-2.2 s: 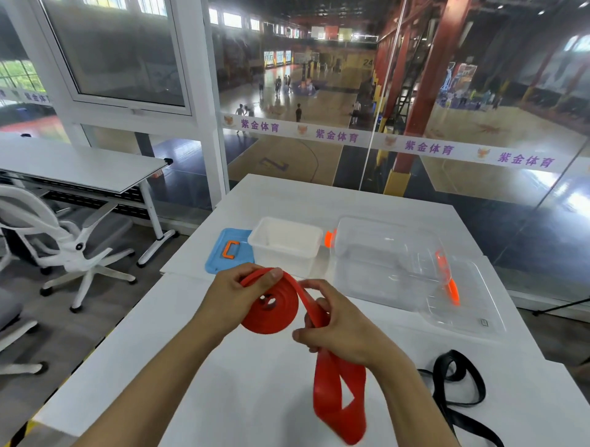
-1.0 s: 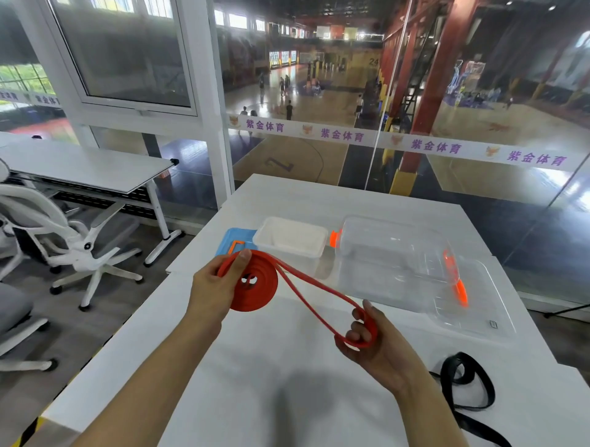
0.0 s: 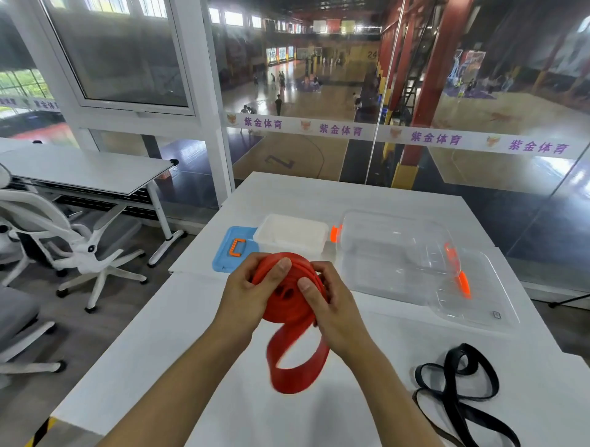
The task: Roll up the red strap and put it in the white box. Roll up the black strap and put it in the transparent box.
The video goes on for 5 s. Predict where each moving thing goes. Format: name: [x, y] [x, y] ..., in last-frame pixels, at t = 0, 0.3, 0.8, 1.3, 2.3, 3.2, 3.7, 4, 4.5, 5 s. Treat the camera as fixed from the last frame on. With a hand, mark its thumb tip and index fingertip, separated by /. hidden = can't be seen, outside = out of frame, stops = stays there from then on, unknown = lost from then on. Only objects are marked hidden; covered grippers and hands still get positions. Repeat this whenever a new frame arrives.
red strap: [288, 295] [287, 285] [318, 306] [324, 312] [301, 253] [295, 254] [295, 246] stops
black strap: [455, 392] [455, 392] [455, 392] [455, 392] [455, 392] [455, 392] [455, 392] [455, 392] [455, 392] [469, 410]
left hand: [286, 258]/[285, 255] [267, 250]/[279, 254] [301, 292]/[305, 299] [329, 303]/[319, 298] [289, 241]/[282, 238] [281, 244]/[283, 244] [284, 235]/[286, 234] [287, 244]/[290, 236] [333, 291]/[337, 284] [407, 389]/[417, 378]
right hand: [299, 277]/[299, 269] [300, 279]/[304, 258] [331, 291]/[323, 273] [336, 300]/[335, 277] [301, 240]/[309, 233] [298, 243]/[304, 241] [298, 236]/[298, 230] [302, 239]/[303, 231] [359, 290]/[360, 278] [446, 384]/[445, 368]

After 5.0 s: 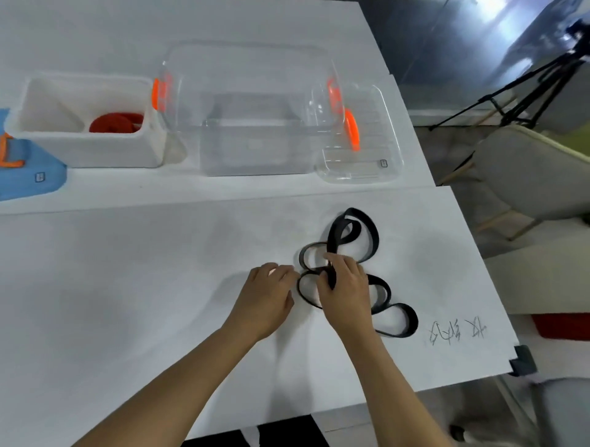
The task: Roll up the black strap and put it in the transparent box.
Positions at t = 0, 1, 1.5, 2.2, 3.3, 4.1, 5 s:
black strap: [355, 267] [310, 276] [225, 204] [165, 119] [76, 77] [134, 83] [158, 127]
left hand: [283, 297]/[295, 278] [222, 268]/[209, 278] [161, 148]/[128, 160] outside outside outside outside/[3, 117]
right hand: [325, 276]/[324, 258] [400, 249]/[396, 247] [149, 242]/[158, 196] [130, 116]/[109, 133] outside outside outside

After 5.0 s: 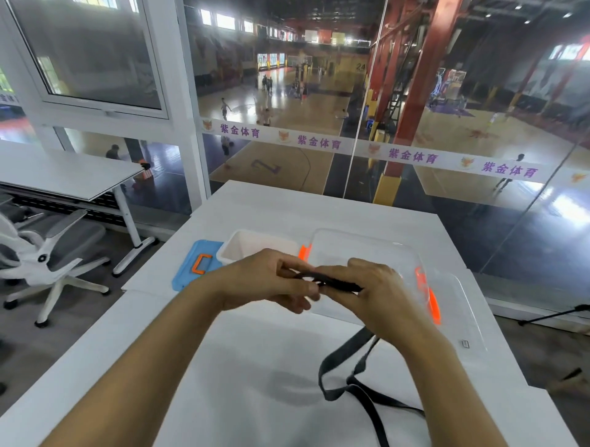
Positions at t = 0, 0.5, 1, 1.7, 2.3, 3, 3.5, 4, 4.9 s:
black strap: [327, 281] [325, 271] [320, 271] [325, 293] [326, 274] [325, 280] [328, 284] [322, 295] [317, 306]
left hand: [313, 285]/[322, 280] [316, 273]/[326, 270] [325, 258]/[335, 265] [320, 290]/[329, 278] [320, 263]/[327, 261] [321, 277]/[327, 266] [321, 274]/[331, 278] [318, 289]/[327, 277] [323, 301]/[333, 290]
right hand: [322, 285]/[309, 267] [318, 286]/[309, 253] [304, 291]/[319, 242] [319, 301]/[304, 253] [316, 284]/[328, 241] [313, 304]/[325, 247] [315, 291]/[325, 248] [310, 313]/[313, 259] [310, 324]/[300, 267]

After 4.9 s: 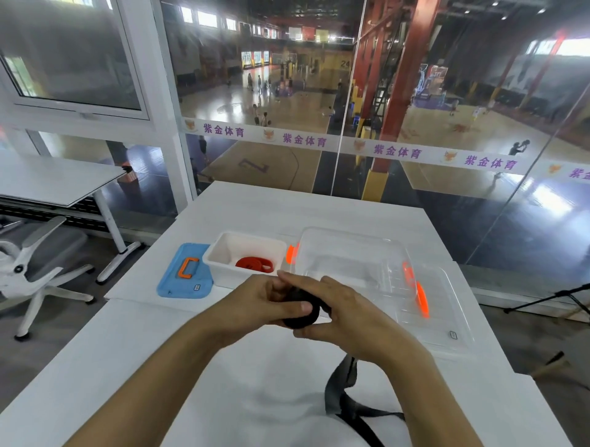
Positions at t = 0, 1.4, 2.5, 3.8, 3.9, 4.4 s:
black strap: [301, 309] [306, 314] [307, 320] [301, 318] [298, 322] [299, 290]
left hand: [307, 303]/[318, 291] [307, 311]/[312, 293] [305, 310]/[309, 291] [300, 316]/[303, 292] [299, 316]/[306, 298] [289, 281]/[294, 271]
right hand: [295, 328]/[283, 270] [308, 333]/[296, 273] [306, 334]/[289, 276] [301, 332]/[280, 278] [300, 335]/[277, 280] [305, 323]/[310, 257]

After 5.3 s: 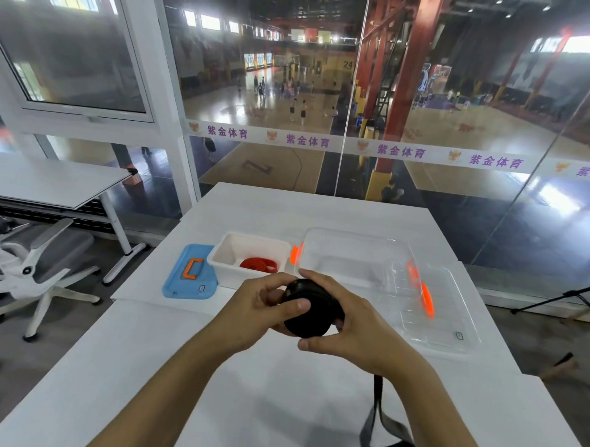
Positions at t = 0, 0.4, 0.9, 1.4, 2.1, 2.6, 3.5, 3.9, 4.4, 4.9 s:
black strap: [310, 308] [310, 310] [308, 312] [313, 286] [295, 325] [301, 290] [300, 318] [300, 290] [301, 321] [296, 290]
left hand: [306, 300]/[311, 283] [306, 308]/[307, 298] [303, 314]/[306, 295] [301, 280]/[301, 282] [301, 309]/[311, 298] [293, 275]/[296, 269] [302, 315]/[308, 296] [292, 280]/[298, 270] [307, 314]/[311, 294] [289, 276]/[292, 264]
right hand: [303, 341]/[301, 272] [311, 318]/[308, 302] [305, 331]/[310, 310] [292, 306]/[325, 252] [293, 362]/[286, 277] [282, 332]/[318, 249] [305, 352]/[296, 276] [282, 330]/[317, 249] [306, 359]/[297, 273] [293, 336]/[312, 249]

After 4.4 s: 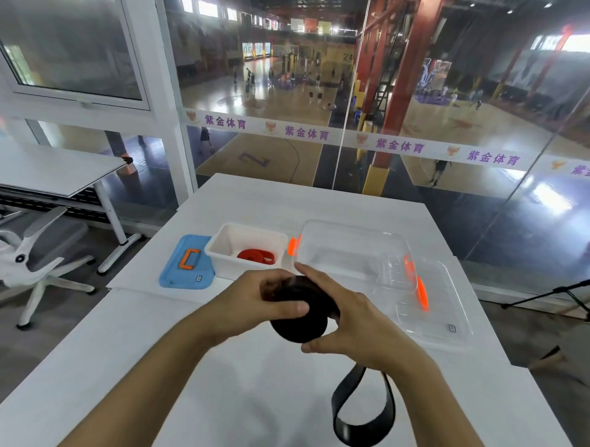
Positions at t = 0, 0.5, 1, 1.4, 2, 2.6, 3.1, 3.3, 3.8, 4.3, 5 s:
black strap: [301, 309] [296, 279] [302, 285] [292, 297] [284, 268] [253, 326] [274, 306] [296, 301] [340, 269] [357, 254] [349, 268]
left hand: [307, 302]/[311, 283] [290, 264]/[292, 253] [286, 276]/[297, 274] [288, 287]/[290, 272] [269, 262]/[277, 261] [251, 310]/[260, 297] [263, 297]/[268, 291] [286, 291]/[288, 286] [330, 264]/[330, 268] [346, 253]/[346, 259] [340, 268]/[329, 263]
right hand: [305, 347]/[298, 262] [293, 324]/[313, 238] [295, 320]/[301, 249] [299, 330]/[288, 251] [266, 298]/[297, 228] [255, 360]/[251, 282] [265, 316]/[283, 272] [309, 295]/[310, 271] [360, 267]/[356, 253] [362, 257]/[363, 245] [352, 266]/[359, 269]

